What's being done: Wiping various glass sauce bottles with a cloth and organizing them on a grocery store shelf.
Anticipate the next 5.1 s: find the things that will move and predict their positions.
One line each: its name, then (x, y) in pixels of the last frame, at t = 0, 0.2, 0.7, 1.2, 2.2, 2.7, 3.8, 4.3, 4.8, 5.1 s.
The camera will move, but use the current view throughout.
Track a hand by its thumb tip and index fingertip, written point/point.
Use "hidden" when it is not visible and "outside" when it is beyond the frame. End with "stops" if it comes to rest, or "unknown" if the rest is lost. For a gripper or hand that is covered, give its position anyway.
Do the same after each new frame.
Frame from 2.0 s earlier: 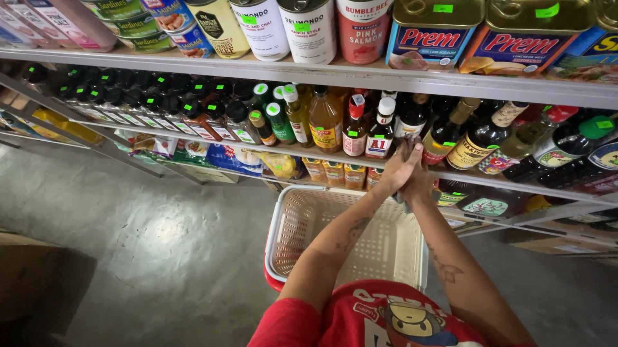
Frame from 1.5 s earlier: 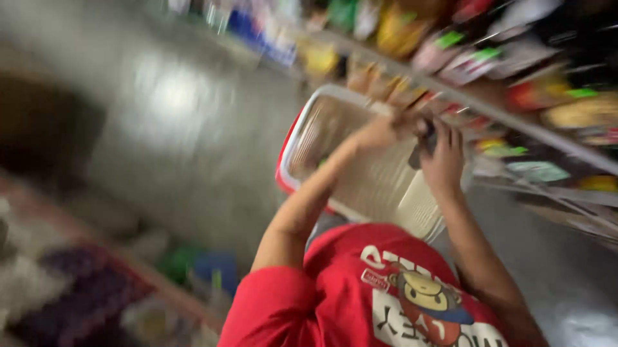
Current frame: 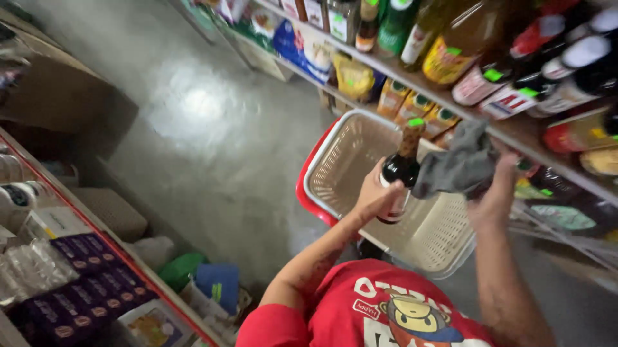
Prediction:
gray cloth: (456, 166) (430, 161) (487, 131) (464, 157) (490, 149) (468, 186) (473, 196) (556, 167) (504, 190) (551, 155)
dark bottle with white label and patterned gold neck: (399, 175) (423, 170) (457, 153) (459, 122) (503, 106) (515, 110) (515, 109) (532, 176) (565, 112) (542, 145)
left hand: (402, 184)/(396, 162) (414, 153)/(424, 160) (454, 122)/(465, 138) (451, 75)/(462, 85) (491, 93)/(486, 104) (499, 87)/(507, 81) (494, 97)/(500, 95) (558, 151)/(542, 144) (540, 110)/(536, 80) (541, 142)/(534, 132)
right hand: (476, 165)/(477, 148) (440, 140)/(457, 122) (458, 151)/(480, 129) (486, 153)/(476, 136) (462, 165)/(498, 146) (473, 187)/(503, 168) (483, 177)/(512, 157) (589, 145)/(599, 127) (498, 180)/(560, 165) (592, 133)/outside

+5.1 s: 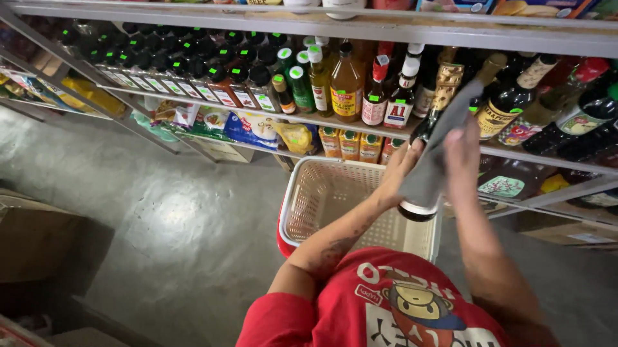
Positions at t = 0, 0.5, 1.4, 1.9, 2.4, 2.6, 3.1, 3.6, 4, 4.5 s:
gray cloth: (436, 149) (425, 187) (417, 169) (433, 203) (439, 164) (444, 156) (438, 209) (415, 206) (416, 179) (414, 177)
dark bottle with white label and patterned gold neck: (430, 145) (399, 124) (417, 128) (419, 140) (417, 130) (430, 159) (414, 145) (453, 178) (432, 144) (427, 134)
left hand: (422, 142)/(426, 139) (389, 134)/(389, 113) (406, 138)/(411, 128) (406, 154)/(411, 130) (401, 142)/(410, 130) (422, 151)/(413, 130) (408, 148)/(396, 123) (438, 204)/(434, 151) (422, 156)/(425, 123) (423, 150)/(416, 121)
right hand: (446, 127)/(467, 109) (431, 163)/(423, 151) (406, 171)/(433, 146) (439, 174)/(424, 164) (448, 167)/(459, 145) (459, 130)/(461, 120) (435, 188)/(440, 170) (441, 181)/(458, 174) (431, 145)/(453, 125) (415, 157)/(447, 134)

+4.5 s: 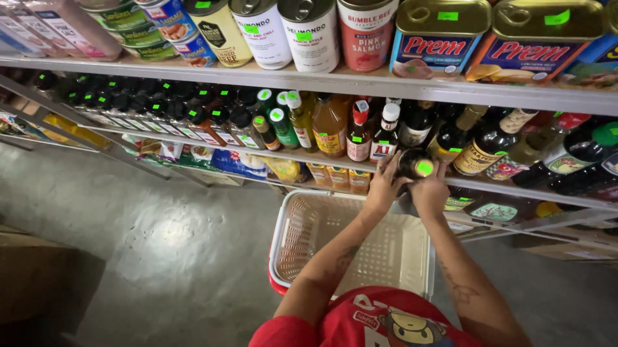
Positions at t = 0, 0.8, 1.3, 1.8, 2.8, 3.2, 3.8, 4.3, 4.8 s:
gray cloth: (406, 202) (411, 210) (413, 233) (411, 233) (441, 169) (439, 177) (429, 268) (367, 286) (350, 286)
dark bottle with white label and patterned gold neck: (413, 164) (417, 152) (420, 148) (418, 145) (404, 149) stops
soy sauce bottle with red and gold label: (454, 135) (454, 135) (454, 135) (454, 135) (454, 135) (462, 146) (397, 221) (333, 256) (319, 254)
left hand: (410, 180)/(402, 151) (413, 173)/(397, 163) (418, 195)/(407, 170) (418, 191)/(405, 166) (425, 170)/(423, 159) (410, 162)/(428, 153) (371, 222)/(419, 239) (344, 247)/(349, 253) (319, 247)/(321, 260)
right hand: (405, 182)/(434, 159) (421, 191)/(430, 170) (416, 199)/(421, 171) (404, 194)/(415, 168) (457, 141)/(494, 114) (456, 142)/(482, 135) (436, 236)/(453, 227) (355, 259)/(356, 252) (331, 259)/(338, 261)

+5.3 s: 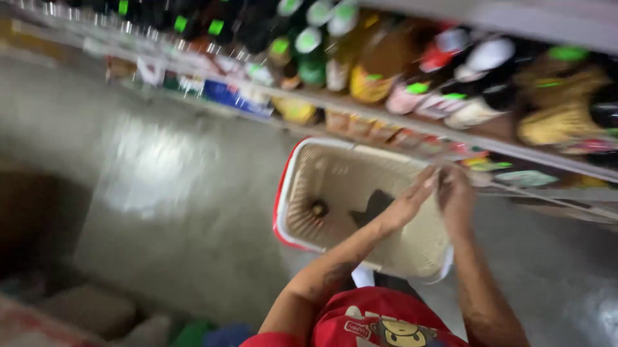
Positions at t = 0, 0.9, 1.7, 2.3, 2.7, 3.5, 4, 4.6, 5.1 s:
gray cloth: (373, 208) (373, 208) (373, 208) (391, 206) (396, 226) (434, 181) (504, 153) (453, 131) (488, 137)
soy sauce bottle with red and gold label: hidden (553, 97) (516, 222) (352, 214) (348, 207) (411, 169) (437, 184) (453, 201) (447, 176)
left hand: (435, 174)/(437, 160) (515, 110)/(523, 93) (476, 259)/(473, 181) (342, 217)/(359, 232) (342, 213)/(352, 214) (408, 187)/(410, 180) (436, 188)/(430, 187) (467, 203)/(441, 194) (469, 198)/(429, 166)
right hand: (442, 175)/(438, 181) (530, 101)/(563, 82) (546, 223)/(583, 213) (383, 215)/(389, 209) (395, 231)/(402, 233) (431, 201)/(449, 180) (489, 137)/(503, 117) (468, 122)/(473, 111) (446, 144)/(480, 122)

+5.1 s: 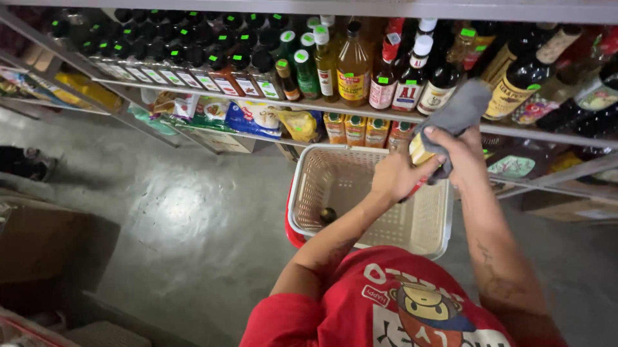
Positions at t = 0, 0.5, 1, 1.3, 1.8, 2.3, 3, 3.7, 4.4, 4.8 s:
gray cloth: (457, 118) (512, 108) (484, 125) (462, 153) (460, 157) (479, 144) (454, 166) (480, 137) (440, 173) (516, 147)
soy sauce bottle with red and gold label: (427, 149) (445, 156) (458, 116) (455, 114) (448, 112) (461, 130) (432, 106) (455, 122) (436, 105) (432, 113)
left hand: (444, 159)/(413, 149) (436, 151)/(436, 166) (456, 130)/(446, 131) (453, 121)/(446, 130) (448, 111)/(442, 126) (467, 125)/(449, 132) (423, 105)/(431, 113) (460, 115)/(453, 132) (428, 117)/(428, 117) (419, 122)/(419, 100)
right hand: (424, 127)/(450, 110) (501, 102)/(486, 104) (465, 137)/(471, 122) (443, 158)/(447, 149) (466, 149)/(454, 134) (517, 99)/(496, 97) (470, 153)/(476, 130) (465, 124)/(488, 108) (473, 152)/(451, 137) (534, 139)/(542, 127)

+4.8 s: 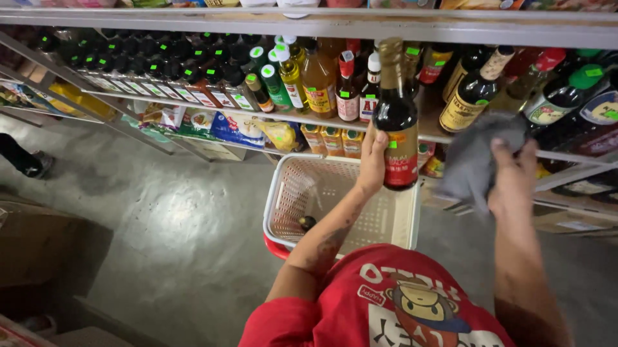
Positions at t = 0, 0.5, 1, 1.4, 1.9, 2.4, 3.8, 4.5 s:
gray cloth: (475, 159) (450, 111) (431, 176) (432, 142) (431, 165) (431, 179) hidden (421, 168)
soy sauce bottle with red and gold label: (396, 125) (419, 140) (417, 118) (402, 142) (401, 138) (419, 151) (441, 117) (454, 83)
left hand: (383, 134)/(385, 113) (410, 134)/(415, 119) (397, 111)/(394, 87) (402, 104)/(409, 112) (381, 108)/(387, 105) (449, 140)/(437, 131) (446, 139)/(442, 114) (463, 97)/(443, 68)
right hand: (494, 151)/(502, 140) (451, 110)/(445, 100) (435, 158)/(436, 154) (416, 161)/(441, 128) (449, 146)/(423, 144) (444, 152)/(439, 151) (439, 140)/(454, 123) (415, 149)/(439, 127)

